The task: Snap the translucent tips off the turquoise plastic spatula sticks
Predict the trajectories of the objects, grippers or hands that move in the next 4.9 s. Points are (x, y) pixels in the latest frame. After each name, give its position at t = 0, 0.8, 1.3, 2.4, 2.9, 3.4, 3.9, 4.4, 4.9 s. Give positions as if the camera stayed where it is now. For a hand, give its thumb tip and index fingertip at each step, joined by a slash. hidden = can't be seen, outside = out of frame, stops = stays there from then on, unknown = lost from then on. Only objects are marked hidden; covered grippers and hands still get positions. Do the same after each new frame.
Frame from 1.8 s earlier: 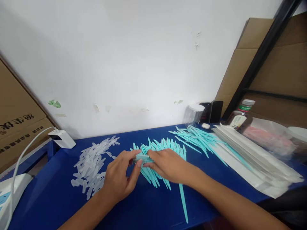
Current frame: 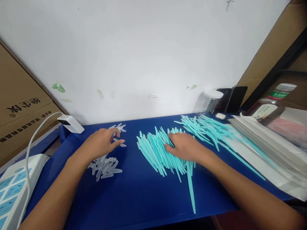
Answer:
bunch of turquoise spatula sticks: (172, 139) (167, 123) (166, 124) (168, 123) (168, 123) (167, 125) (161, 134) (158, 139) (158, 139)
single turquoise spatula stick: hidden (159, 149) (148, 165) stops
translucent plastic tip: hidden hidden hidden hidden (115, 140) (134, 135) (133, 128) (139, 135) (141, 136)
left hand: (123, 141)/(118, 140) (135, 134)/(134, 134) (140, 135)/(139, 135) (135, 171)/(129, 162) (114, 143)/(116, 140) (135, 136)/(133, 135) (132, 130)/(131, 127) (137, 135)/(137, 132) (139, 136)/(138, 134)
right hand: (165, 145)/(173, 147) (165, 127)/(170, 132) (163, 128)/(166, 133) (166, 126)/(168, 131) (165, 126)/(169, 131) (164, 128)/(166, 133) (160, 137)/(168, 145) (158, 142)/(164, 149) (157, 141)/(164, 147)

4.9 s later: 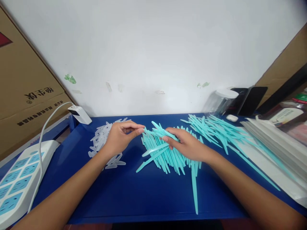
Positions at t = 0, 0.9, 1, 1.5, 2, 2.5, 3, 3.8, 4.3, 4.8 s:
bunch of turquoise spatula sticks: (164, 135) (174, 123) (174, 123) (173, 125) (168, 128) (165, 133) (166, 132) (163, 138) (159, 141) (158, 146)
translucent plastic tip: hidden hidden hidden (131, 129) (134, 136) stops
translucent plastic tip: hidden hidden hidden hidden (130, 120) (131, 126) (131, 133) (142, 130) (143, 132) (149, 138)
left hand: (144, 131)/(144, 128) (123, 128)/(125, 124) (125, 127)/(130, 122) (127, 129)/(129, 130) (132, 118)/(133, 121) (135, 123)/(138, 121) (137, 136)/(136, 132) (142, 126)/(142, 124) (145, 129)/(146, 129) (149, 137)/(152, 137)
right hand: (163, 137)/(169, 144) (171, 125)/(171, 131) (171, 125)/(171, 131) (169, 126)/(170, 132) (167, 130)/(169, 137) (165, 134)/(171, 143) (165, 134)/(173, 142) (162, 141)/(168, 148) (160, 146)/(165, 152) (159, 151)/(162, 159)

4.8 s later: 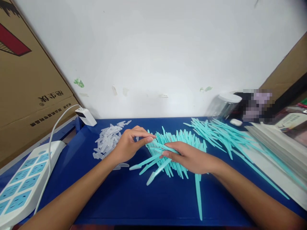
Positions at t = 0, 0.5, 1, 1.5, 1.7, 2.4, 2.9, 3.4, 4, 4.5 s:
bunch of turquoise spatula sticks: (162, 148) (164, 145) (171, 135) (171, 134) (171, 134) (171, 135) (171, 134) (171, 135) (170, 135) (168, 139)
translucent plastic tip: hidden hidden hidden (133, 140) (136, 162) (136, 162) (136, 162) (136, 162) (150, 159) (152, 134)
left hand: (154, 139)/(156, 139) (153, 135)/(156, 134) (132, 133)/(134, 131) (136, 130)/(135, 133) (136, 138)/(133, 136) (145, 158)/(140, 158) (145, 149)/(141, 144) (146, 153)/(146, 147) (149, 158)/(145, 157) (150, 134)/(149, 134)
right hand: (163, 153)/(166, 162) (164, 149)/(174, 157) (170, 136)/(176, 145) (170, 136)/(175, 145) (170, 137)/(174, 146) (170, 136)/(175, 146) (170, 136)/(176, 145) (169, 138)/(176, 145) (169, 137)/(176, 146) (167, 142)/(176, 151)

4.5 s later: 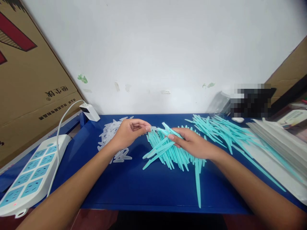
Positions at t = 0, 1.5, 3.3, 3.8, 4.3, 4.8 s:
bunch of turquoise spatula sticks: (169, 134) (170, 134) (171, 131) (175, 125) (177, 122) (177, 122)
right hand: (168, 136)/(177, 145) (169, 136)/(177, 145) (169, 132)/(177, 143) (173, 125)/(174, 134) (175, 122)/(179, 133) (175, 123)/(176, 134)

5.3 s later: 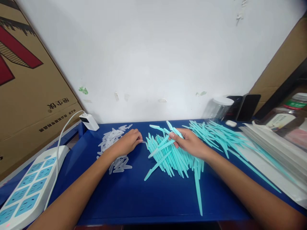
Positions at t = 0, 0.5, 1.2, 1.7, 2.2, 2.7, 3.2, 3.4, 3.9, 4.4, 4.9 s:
bunch of turquoise spatula sticks: (172, 133) (171, 136) (166, 142) (165, 141) (172, 132) (172, 133) (170, 136) (167, 140) (162, 146) (163, 146) (163, 149)
translucent plastic tip: (143, 142) (149, 132) hidden hidden hidden hidden hidden hidden hidden hidden hidden
translucent plastic tip: hidden hidden hidden hidden hidden hidden (136, 126) (140, 126) (156, 136) hidden hidden
left hand: (144, 140)/(141, 143) (147, 129)/(147, 130) (157, 139)/(156, 140) (158, 139)/(157, 136) (129, 139)/(127, 137) (137, 139)/(130, 141) (136, 128)/(139, 126) (140, 124)/(141, 124) (155, 136)/(156, 134) (157, 140)/(158, 138) (161, 146)/(164, 145)
right hand: (169, 134)/(171, 142) (168, 136)/(172, 146) (162, 144)/(166, 153) (161, 144)/(167, 154) (170, 134)/(175, 145) (170, 134)/(176, 145) (168, 138)/(175, 148) (164, 143)/(172, 150) (159, 151)/(166, 156) (160, 150)/(166, 155) (160, 154)/(159, 144)

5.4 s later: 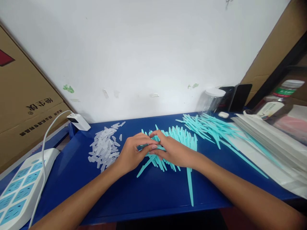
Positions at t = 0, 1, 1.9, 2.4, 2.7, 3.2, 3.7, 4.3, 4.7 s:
bunch of turquoise spatula sticks: (154, 146) (156, 141) (155, 146) (154, 141) (155, 141) (153, 145) (152, 148) (165, 126) (153, 139)
translucent plastic tip: hidden hidden hidden (141, 129) (140, 132) (145, 141) hidden hidden hidden
left hand: (156, 146)/(160, 145) (147, 135)/(146, 133) (153, 142)/(154, 140) (141, 130)/(140, 129) (138, 130)/(137, 131) (144, 138)/(144, 138) (150, 145)/(150, 146) (125, 122)/(145, 130) (133, 129)/(140, 136)
right hand: (151, 152)/(149, 141) (153, 147)/(151, 134) (151, 152)/(149, 136) (153, 145)/(161, 150) (154, 145)/(164, 149) (152, 150)/(163, 156) (150, 152)/(160, 159) (161, 124)/(159, 131) (149, 140)/(155, 150)

